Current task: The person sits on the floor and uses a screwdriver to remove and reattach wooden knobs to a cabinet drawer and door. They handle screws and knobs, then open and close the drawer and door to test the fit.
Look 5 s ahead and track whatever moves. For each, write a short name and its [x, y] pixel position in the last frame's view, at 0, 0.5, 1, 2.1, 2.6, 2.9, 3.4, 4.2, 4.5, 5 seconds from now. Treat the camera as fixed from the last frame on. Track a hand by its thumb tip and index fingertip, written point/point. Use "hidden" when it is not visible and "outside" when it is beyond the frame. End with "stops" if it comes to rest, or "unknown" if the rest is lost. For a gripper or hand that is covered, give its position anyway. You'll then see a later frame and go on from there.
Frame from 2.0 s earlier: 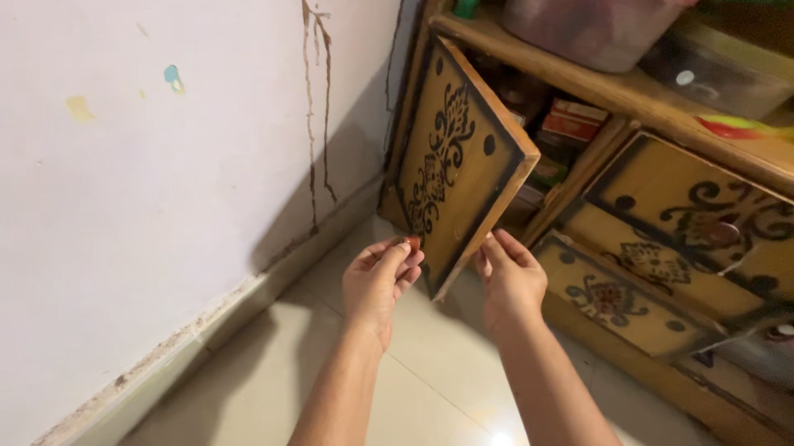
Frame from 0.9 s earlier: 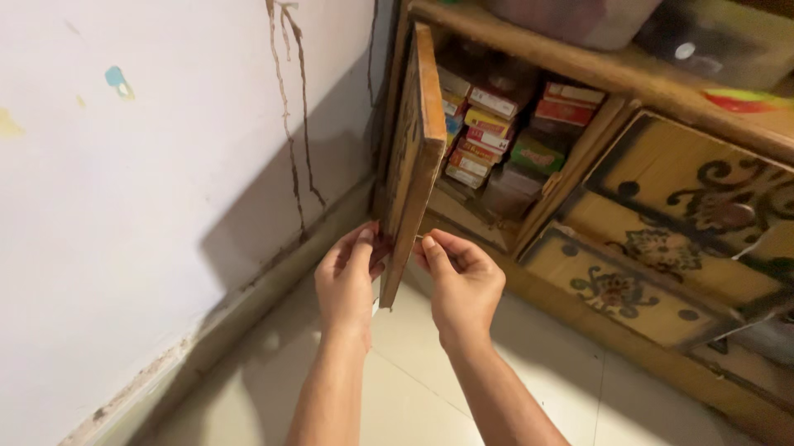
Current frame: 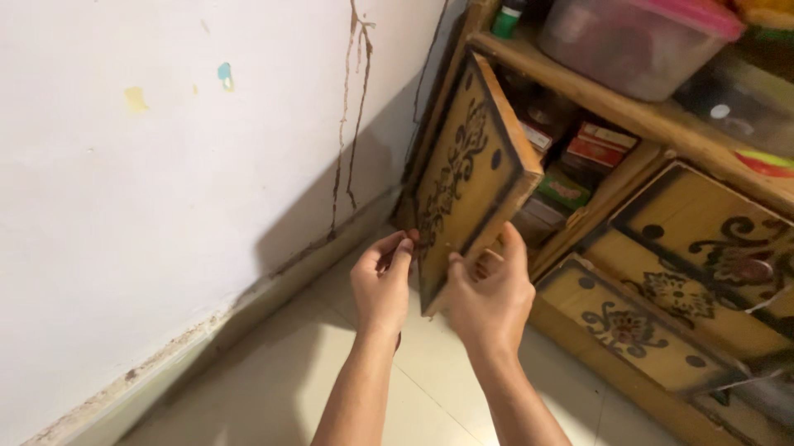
round reddish-brown wooden knob: [412, 238] [419, 244] [437, 242] [438, 247] [435, 248] [434, 251] [435, 250] stops
left hand: [410, 242]/[410, 233] [424, 253]/[417, 236] [431, 246]/[433, 230] [440, 256]/[429, 233] [437, 258]/[436, 233] [443, 246]/[429, 241] [437, 238]/[433, 249] [430, 242]/[426, 218] [432, 245]/[432, 234] [437, 247]/[432, 236]
right hand: [457, 255]/[507, 216] [473, 256]/[505, 243] [458, 257]/[486, 246] [456, 262]/[478, 251] stops

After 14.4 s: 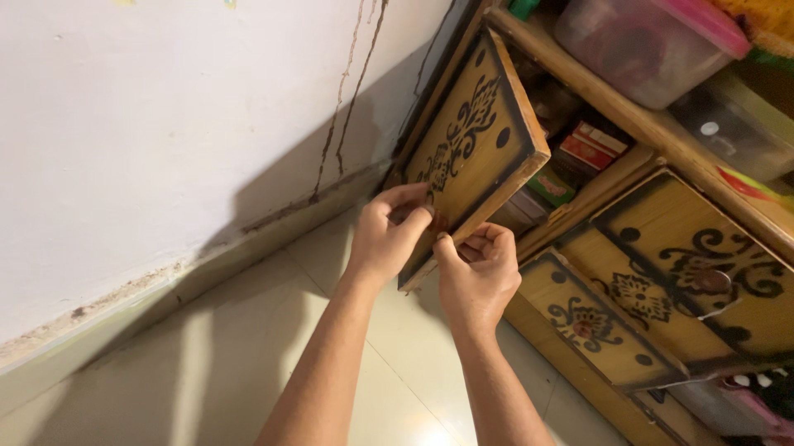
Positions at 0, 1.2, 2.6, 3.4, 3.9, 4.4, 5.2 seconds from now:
round reddish-brown wooden knob: [438, 222] [434, 219] [428, 228] stops
left hand: [428, 210]/[430, 196] [440, 216]/[433, 204] [434, 212]/[429, 228] [432, 204]/[429, 231] [432, 220]/[426, 212] [435, 206]/[425, 243] [432, 214]/[425, 231]

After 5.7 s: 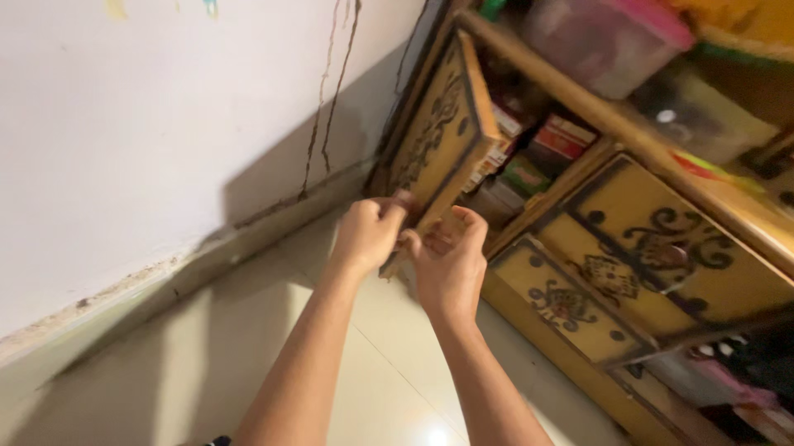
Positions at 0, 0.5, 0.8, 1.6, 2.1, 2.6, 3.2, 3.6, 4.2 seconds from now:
wooden cabinet door with black floral pattern: [444, 142] [477, 295] stops
round reddish-brown wooden knob: [404, 211] hidden hidden [466, 242] [466, 242] hidden hidden hidden hidden
left hand: [400, 193]/[399, 218] [465, 188]/[474, 191] outside/[776, 370] outside [711, 430]/[687, 425] [685, 437]/[666, 427] outside outside outside
right hand: [410, 233]/[457, 214] [643, 377]/[688, 349] outside outside outside outside outside outside outside

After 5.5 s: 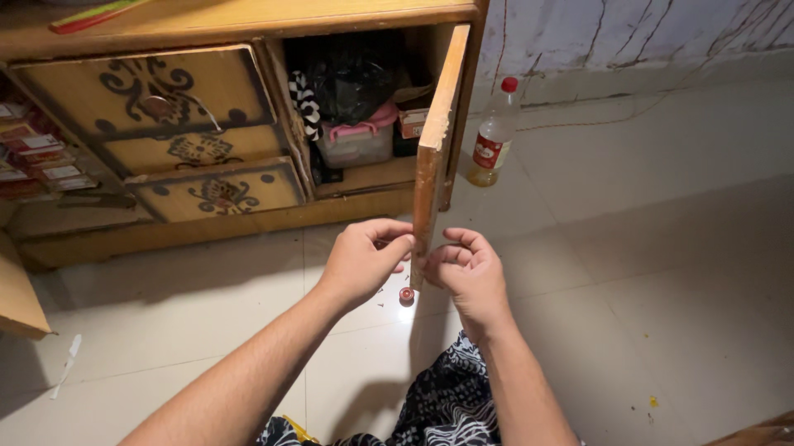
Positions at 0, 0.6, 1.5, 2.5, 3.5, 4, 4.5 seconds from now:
wooden cabinet door with chipped edge: [437, 155] [441, 153] [442, 151] [416, 155] [419, 155] stops
round reddish-brown wooden knob: [407, 296] [407, 296] [407, 296] [406, 303] [428, 236] [412, 228] [412, 224]
left hand: [410, 238]/[416, 234] [379, 217]/[388, 227] [406, 203]/[423, 215] [404, 213]/[391, 197] [403, 208]/[387, 193] [401, 212]/[391, 197] [404, 213]/[394, 206]
right hand: [435, 261]/[447, 232] [460, 243]/[465, 232] [437, 255]/[437, 220] [406, 309]/[410, 303] [433, 243]/[434, 224] [410, 239]/[417, 216] [410, 237]/[418, 213]

